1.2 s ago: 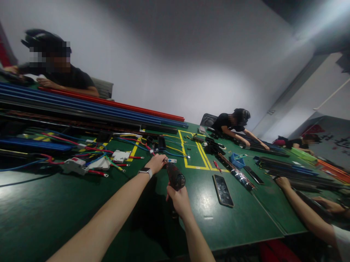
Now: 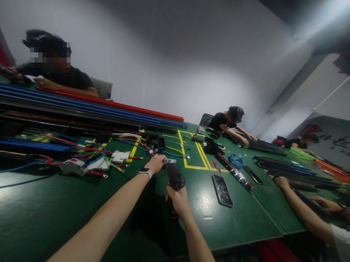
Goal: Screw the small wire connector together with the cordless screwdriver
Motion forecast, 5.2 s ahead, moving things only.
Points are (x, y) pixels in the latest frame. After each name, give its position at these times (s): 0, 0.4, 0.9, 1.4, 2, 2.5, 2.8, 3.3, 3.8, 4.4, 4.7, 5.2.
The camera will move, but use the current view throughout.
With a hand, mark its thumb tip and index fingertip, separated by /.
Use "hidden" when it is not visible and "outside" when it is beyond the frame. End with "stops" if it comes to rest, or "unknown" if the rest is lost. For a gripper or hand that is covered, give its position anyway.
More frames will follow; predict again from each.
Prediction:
black cordless screwdriver: (175, 181) (176, 182) (177, 182) (178, 181) (179, 179) (186, 167) (187, 163) (192, 161) stops
small white wire connector block: (170, 161) (170, 162) (170, 161) (170, 161) (170, 161) (170, 162) (170, 161) (168, 157) (166, 155) (162, 151) (161, 150) (166, 155)
short red wire: (215, 166) (215, 166) (215, 166) (215, 166) (215, 166) (215, 166) (215, 166) (214, 166) (212, 166) (198, 150) (174, 151) (174, 156)
left hand: (165, 162)/(167, 161) (166, 162)/(167, 161) (165, 162)/(167, 161) (165, 162)/(167, 161) (166, 162)/(167, 161) (166, 161)/(167, 161) (165, 161)/(167, 161) (165, 159)/(166, 159) (164, 156)/(165, 155) (160, 151)/(162, 151) (157, 151)/(159, 152) (163, 156)/(163, 157)
right hand: (168, 188)/(168, 186) (168, 188)/(167, 186) (168, 188)/(167, 186) (169, 189)/(167, 188) (173, 189)/(173, 186) (189, 173)/(193, 171) (188, 168)/(195, 166) (210, 158)/(212, 160) (217, 166)/(217, 167) (201, 152)/(199, 148) (175, 153)/(173, 150) (174, 157)/(172, 156)

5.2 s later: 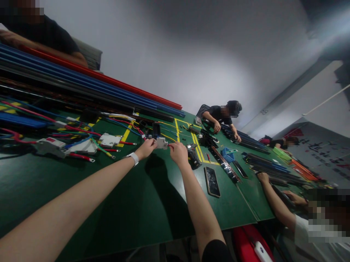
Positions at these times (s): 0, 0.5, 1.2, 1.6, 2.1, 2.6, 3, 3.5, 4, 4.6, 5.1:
black cordless screwdriver: (193, 156) (193, 156) (190, 152) (189, 151) (195, 160) (185, 173) (186, 177) (184, 177) (181, 178) stops
right hand: (170, 147)/(168, 146) (172, 152)/(169, 150) (188, 151)/(192, 147) (188, 155)/(193, 153) (188, 159)/(187, 158) (175, 176)/(175, 173) (175, 178)/(174, 174) (174, 178)/(174, 175) (172, 179)/(170, 177) stops

